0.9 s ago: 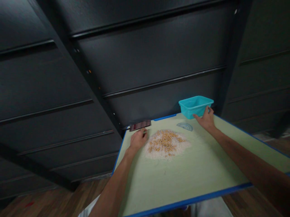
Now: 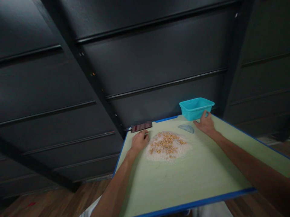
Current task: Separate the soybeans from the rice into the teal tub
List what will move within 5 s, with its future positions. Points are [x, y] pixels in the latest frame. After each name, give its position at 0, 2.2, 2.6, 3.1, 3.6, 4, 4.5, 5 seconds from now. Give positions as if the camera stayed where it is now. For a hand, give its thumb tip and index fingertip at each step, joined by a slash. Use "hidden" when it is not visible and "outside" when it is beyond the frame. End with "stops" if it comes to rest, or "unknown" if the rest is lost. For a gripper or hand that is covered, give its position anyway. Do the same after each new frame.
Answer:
teal plastic tub: [196, 108] [196, 108] [196, 108] [196, 109] [198, 106] [195, 103] [190, 104] [185, 114]
right hand: [194, 120]/[205, 110] [202, 111]/[204, 107] [201, 108]/[202, 109] [204, 107]/[205, 105] [208, 103]/[207, 100] [208, 102]/[206, 99] [197, 110]/[203, 109] [194, 115]/[201, 115]

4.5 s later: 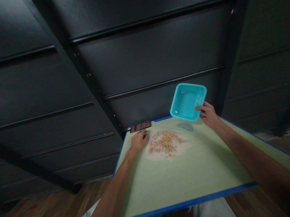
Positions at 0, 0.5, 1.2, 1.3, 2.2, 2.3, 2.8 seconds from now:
teal plastic tub: [188, 102] [183, 112] [184, 111] stops
right hand: [195, 109]/[201, 106] [193, 113]/[199, 113] [193, 112]/[200, 112] stops

